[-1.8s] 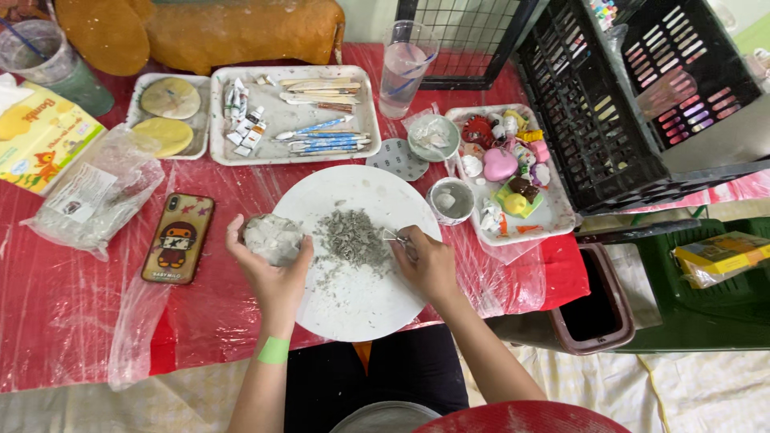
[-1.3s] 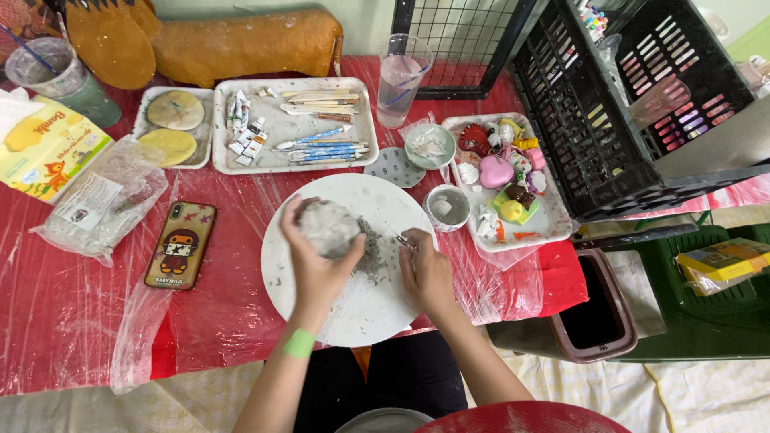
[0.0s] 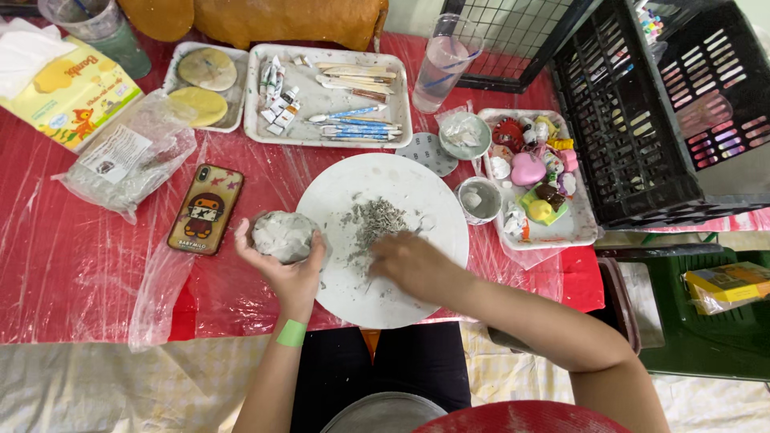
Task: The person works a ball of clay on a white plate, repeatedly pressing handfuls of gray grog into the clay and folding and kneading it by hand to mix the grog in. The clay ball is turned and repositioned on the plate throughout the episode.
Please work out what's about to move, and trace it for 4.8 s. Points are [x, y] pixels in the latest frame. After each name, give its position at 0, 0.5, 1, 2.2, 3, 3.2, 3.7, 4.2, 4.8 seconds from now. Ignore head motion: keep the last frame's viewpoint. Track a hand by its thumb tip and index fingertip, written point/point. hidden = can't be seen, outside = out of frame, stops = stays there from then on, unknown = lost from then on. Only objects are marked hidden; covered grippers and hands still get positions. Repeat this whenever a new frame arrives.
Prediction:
gray clay ball: [284, 236] [275, 234] [279, 233] [276, 243] [334, 248] [337, 251] [327, 249] stops
wire loop sculpting tool: [395, 254] [339, 274] [349, 279] [366, 208] [405, 251] [379, 262] [359, 254] [362, 260] [358, 252]
left hand: [319, 237]/[246, 219] [305, 234]/[236, 217] [314, 233]/[243, 216] [309, 242]/[237, 228] [353, 248]/[327, 217] [326, 251]/[334, 221] [333, 250]/[325, 220] [310, 235]/[320, 219] [310, 233]/[321, 220]
right hand: [388, 271]/[372, 275] [347, 275]/[334, 276] [361, 273]/[351, 275] [354, 221]/[337, 217] [407, 262]/[397, 248] [385, 275]/[367, 254] [372, 269]/[353, 248] [374, 275]/[360, 258] [366, 268]/[352, 252]

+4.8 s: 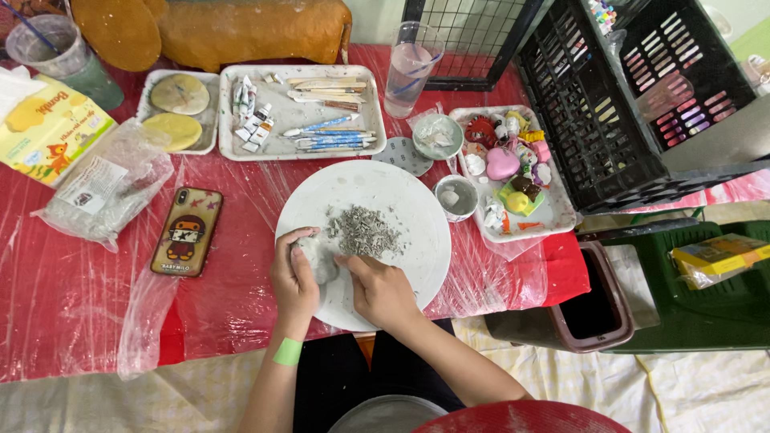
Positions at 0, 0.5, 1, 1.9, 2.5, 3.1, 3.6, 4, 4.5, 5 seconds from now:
wire loop sculpting tool: [345, 261] [335, 259] [339, 251] [347, 262] [342, 256] [348, 262] [338, 256] [342, 257] [374, 251] [353, 272]
left hand: [296, 247]/[306, 233] [288, 239]/[303, 228] [292, 235]/[308, 228] [294, 231]/[312, 227] [295, 231]/[314, 227] [297, 230]/[318, 229] [300, 234]/[312, 228] [303, 244]/[308, 230] [322, 253]/[305, 235] [307, 243]/[315, 234]
right hand: [355, 277]/[339, 262] [344, 271]/[327, 257] [352, 267]/[337, 253] [355, 273]/[340, 258] [352, 269]/[340, 257] [358, 274]/[347, 262] [343, 266]/[338, 257] [340, 265]/[336, 259] [378, 269]/[367, 251] [362, 281]/[361, 273]

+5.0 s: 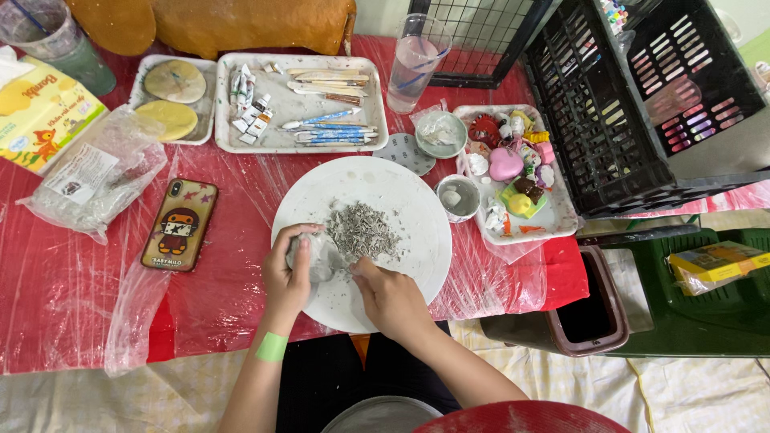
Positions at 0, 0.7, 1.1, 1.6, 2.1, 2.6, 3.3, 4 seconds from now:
wire loop sculpting tool: [350, 268] [342, 260] [331, 250] [339, 241] [336, 245] [351, 241] [358, 258] [337, 249]
left hand: [304, 238]/[313, 228] [301, 230]/[307, 223] [296, 229]/[300, 223] [299, 229]/[307, 224] [300, 226]/[305, 221] [292, 234]/[296, 224] [305, 244]/[301, 236] [303, 236]/[299, 230]
right hand: [359, 278]/[359, 269] [351, 274]/[349, 265] [336, 264]/[338, 260] [353, 263]/[347, 251] [339, 261]/[338, 251] [345, 250]/[351, 244] [355, 265]/[357, 256] [340, 259]/[342, 256]

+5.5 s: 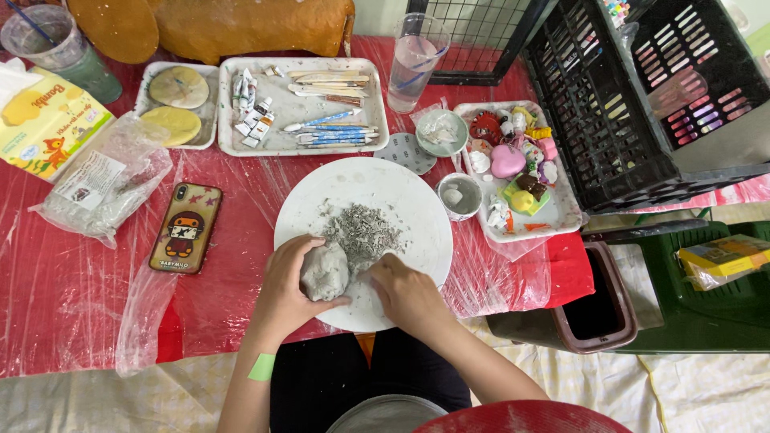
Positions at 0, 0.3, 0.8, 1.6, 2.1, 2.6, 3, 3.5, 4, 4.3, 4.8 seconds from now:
gray clay ball: [324, 271] [330, 272] [335, 281] [344, 254] stops
wire loop sculpting tool: [369, 274] [387, 260] [374, 249] [374, 275] [364, 265] [381, 265] [363, 258] [379, 257] [368, 261] stops
left hand: [348, 301]/[321, 241] [356, 303]/[328, 243] [349, 312]/[310, 245] [359, 275]/[340, 230] [359, 276]/[346, 229] stops
right hand: [376, 285]/[371, 276] [393, 272]/[382, 256] [382, 263]/[365, 240] [396, 289]/[373, 269] [378, 280]/[350, 263] [399, 287]/[371, 263] [376, 276]/[348, 256] [397, 275]/[372, 257] [383, 277]/[351, 260] [395, 286]/[367, 264] [387, 283]/[356, 261]

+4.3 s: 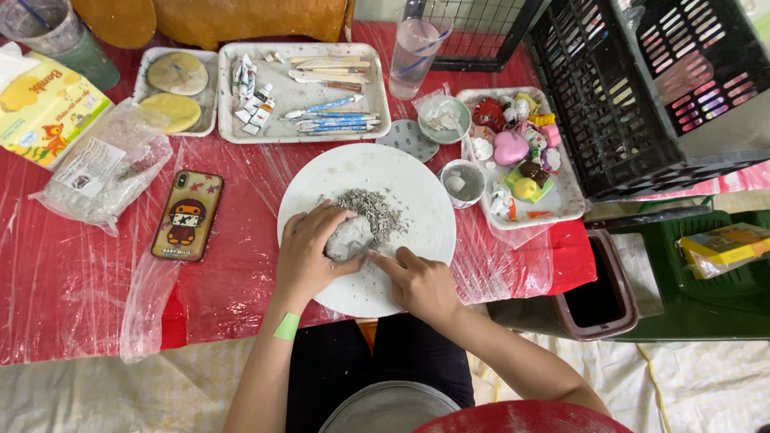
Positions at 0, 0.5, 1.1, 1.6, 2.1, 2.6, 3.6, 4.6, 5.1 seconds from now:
wire loop sculpting tool: [377, 255] [371, 253] [365, 262] [371, 250] [380, 259] [377, 256] [377, 256] [373, 256] [363, 244]
right hand: [397, 275]/[369, 252] [389, 271]/[358, 250] [379, 267]/[367, 253] [385, 262]/[368, 241] [403, 277]/[380, 256] [394, 271]/[373, 256] [391, 274]/[377, 255] [383, 274]/[374, 256] [369, 259]/[363, 244]

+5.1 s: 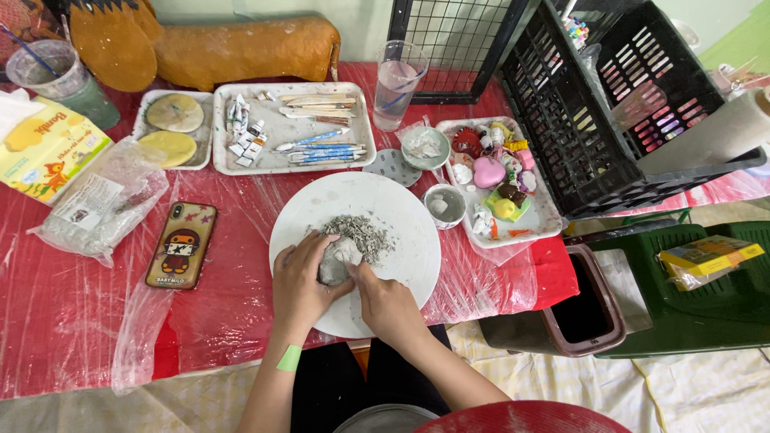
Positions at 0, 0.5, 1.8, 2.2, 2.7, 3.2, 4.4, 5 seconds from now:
wire loop sculpting tool: [354, 268] [371, 268] [365, 285] [372, 257] [364, 269] [362, 256] [366, 271] [362, 257]
right hand: [359, 283]/[353, 268] [373, 277]/[368, 263] [374, 296]/[376, 285] [372, 267]/[373, 251] [369, 280]/[363, 263] [366, 260]/[367, 240] [368, 278]/[366, 263] [365, 263]/[364, 246]

